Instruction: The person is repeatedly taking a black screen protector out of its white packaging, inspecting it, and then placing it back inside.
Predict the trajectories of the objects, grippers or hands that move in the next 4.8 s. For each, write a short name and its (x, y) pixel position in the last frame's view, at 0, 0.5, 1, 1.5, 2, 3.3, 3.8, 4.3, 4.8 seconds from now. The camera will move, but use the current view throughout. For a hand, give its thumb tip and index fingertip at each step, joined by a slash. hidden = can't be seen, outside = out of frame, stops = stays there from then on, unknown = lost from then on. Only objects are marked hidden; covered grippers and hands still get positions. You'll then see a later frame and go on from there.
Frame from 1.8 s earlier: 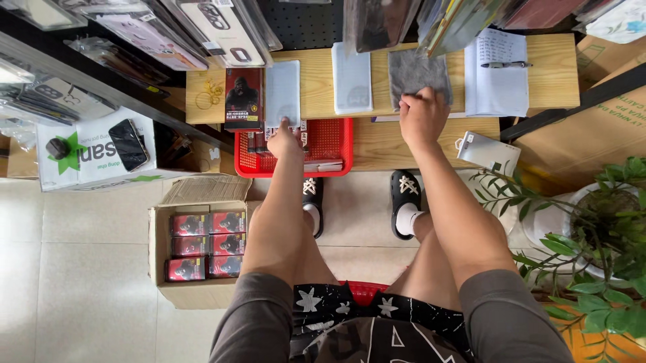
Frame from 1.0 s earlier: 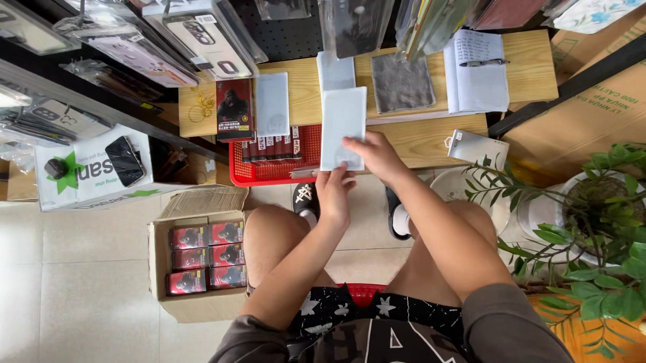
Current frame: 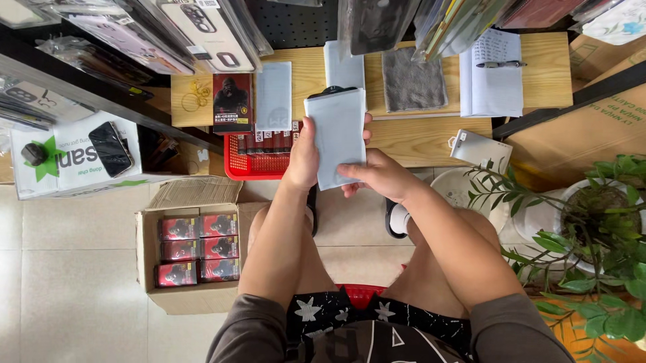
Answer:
white packaging sleeve: (337, 139) (338, 140) (381, 178) (384, 188) (388, 205) (365, 212) (356, 207) (311, 189) (323, 197)
black screen protector: (332, 90) (334, 85) (403, 132) (407, 131) (444, 126) (376, 160) (363, 154) (322, 134) (335, 140)
left hand: (314, 110)/(357, 99) (325, 100)/(365, 109) (387, 154)/(399, 144) (389, 166)/(404, 154) (388, 192)/(420, 193) (351, 124)/(404, 138) (338, 128)/(381, 131) (291, 112)/(340, 103) (305, 118)/(355, 115)
right hand: (334, 166)/(337, 174) (357, 164)/(351, 161) (413, 125)/(410, 130) (433, 115)/(393, 98) (511, 70)/(463, 70) (425, 117)/(393, 92) (379, 156)/(367, 109) (332, 212)/(310, 174) (345, 209)/(320, 174)

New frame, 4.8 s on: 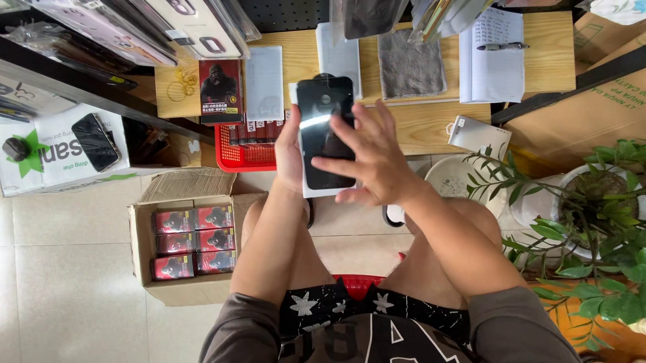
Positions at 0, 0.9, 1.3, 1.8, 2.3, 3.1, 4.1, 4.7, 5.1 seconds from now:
white packaging sleeve: (315, 193) (300, 175) (314, 192) (325, 202) (329, 172) (340, 200) (330, 153) (324, 187) (312, 179)
black screen protector: (327, 132) (317, 124) (330, 131) (356, 156) (356, 152) (350, 145) (309, 127) stops
left hand: (294, 109)/(348, 105) (282, 96)/(339, 89) (291, 101)/(346, 97) (338, 125)/(375, 138) (338, 126)/(373, 123) (318, 113)/(372, 117) (293, 100)/(321, 100) (289, 98)/(333, 82) (284, 103)/(330, 87)
right hand: (338, 205)/(311, 168) (322, 227)/(296, 185) (326, 202)/(304, 165) (372, 161)/(348, 113) (358, 163)/(344, 110) (378, 147)/(380, 89) (346, 237)/(314, 192) (353, 211)/(324, 162) (333, 225)/(308, 184)

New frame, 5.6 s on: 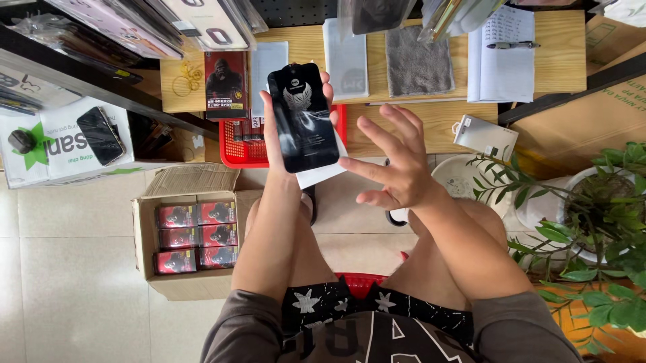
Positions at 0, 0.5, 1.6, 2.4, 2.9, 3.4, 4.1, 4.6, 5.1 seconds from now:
white packaging sleeve: (319, 175) (320, 178) (353, 154) (359, 140) (334, 138) (342, 139) stops
black screen protector: (302, 118) (314, 120) (367, 144) (378, 135) (404, 137) (402, 143) stops
left hand: (262, 89)/(319, 73) (272, 90)/(331, 74) (372, 153)/(345, 82) (395, 175)/(364, 88) (349, 124)/(331, 81) (352, 130)/(352, 89) (352, 128)/(355, 90) (354, 126)/(364, 100) (357, 130)/(363, 101)
right hand: (359, 206)/(339, 166) (349, 215)/(330, 175) (384, 170)/(355, 127) (405, 122)/(379, 83) (451, 96)/(408, 64) (446, 106)/(397, 76) (438, 94)/(389, 76) (439, 93)/(391, 74) (442, 102)/(396, 75)

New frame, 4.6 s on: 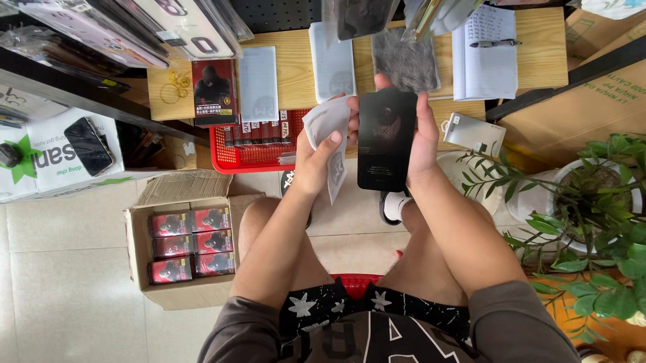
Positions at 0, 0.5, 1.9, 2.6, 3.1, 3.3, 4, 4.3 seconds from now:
white packaging sleeve: (330, 144) (330, 145) (330, 203) (331, 205) (329, 208) (329, 213) (356, 167) (348, 179)
black screen protector: (386, 139) (385, 141) (343, 146) (345, 144) (354, 152) (364, 166) (437, 121) (442, 117)
left hand: (341, 129)/(350, 103) (344, 133)/(349, 104) (313, 123)/(355, 113) (318, 116)/(360, 112) (328, 120)/(371, 122) (348, 138)/(385, 145) (360, 139)/(369, 144) (359, 136)/(354, 150)
right hand: (423, 95)/(376, 77) (426, 103)/(380, 78) (375, 134)/(373, 109) (377, 128)/(373, 105) (382, 139)/(372, 107) (400, 148)/(360, 115) (509, 98)/(424, 71) (516, 87)/(427, 66)

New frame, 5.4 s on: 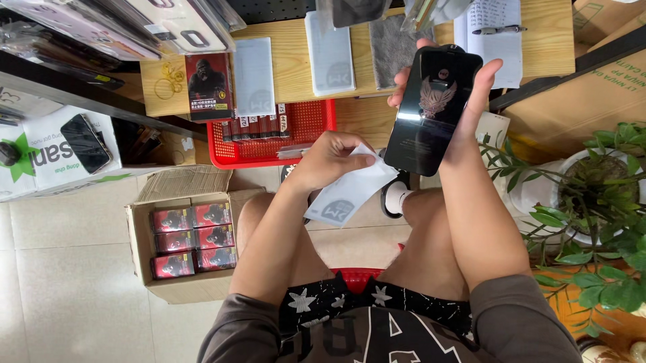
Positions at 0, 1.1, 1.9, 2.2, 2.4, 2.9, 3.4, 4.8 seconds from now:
white packaging sleeve: (350, 189) (364, 194) (374, 176) (367, 157) (355, 145) (358, 138) (328, 104) (355, 96)
black screen protector: (432, 110) (418, 110) (408, 99) (373, 103) (359, 95) hidden hidden hidden
left hand: (375, 160)/(377, 161) (386, 162)/(392, 162) (365, 134)/(362, 132) (345, 118)/(345, 120) (333, 111)/(333, 113) (356, 122)/(349, 118) (305, 100)/(293, 94) (329, 101)/(313, 100)
right hand: (500, 67)/(420, 48) (479, 66)/(407, 49) (462, 78)/(401, 47) (404, 95)/(352, 84) (377, 108)/(366, 82) (368, 113)/(365, 100) (354, 132)/(358, 131) (365, 97)/(393, 88)

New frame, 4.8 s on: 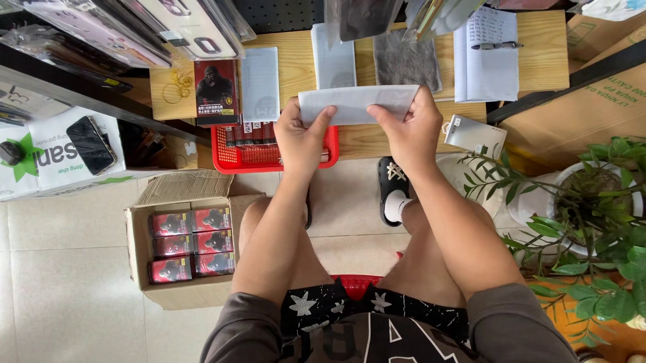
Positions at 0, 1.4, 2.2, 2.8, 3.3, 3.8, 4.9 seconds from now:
white packaging sleeve: (358, 105) (351, 109) (350, 109) (353, 103) (349, 104) (325, 98) (343, 69)
left hand: (333, 109)/(317, 108) (337, 119)/(310, 108) (333, 114)/(312, 109) (318, 110)/(311, 105) (314, 108)/(306, 104) (317, 104)/(324, 100) (352, 136)/(337, 116)
right hand: (368, 106)/(395, 98) (370, 107)/(382, 106) (363, 111)/(383, 101) (383, 104)/(388, 96) (380, 106)/(386, 102) (339, 145)/(339, 129) (348, 92)/(352, 87)

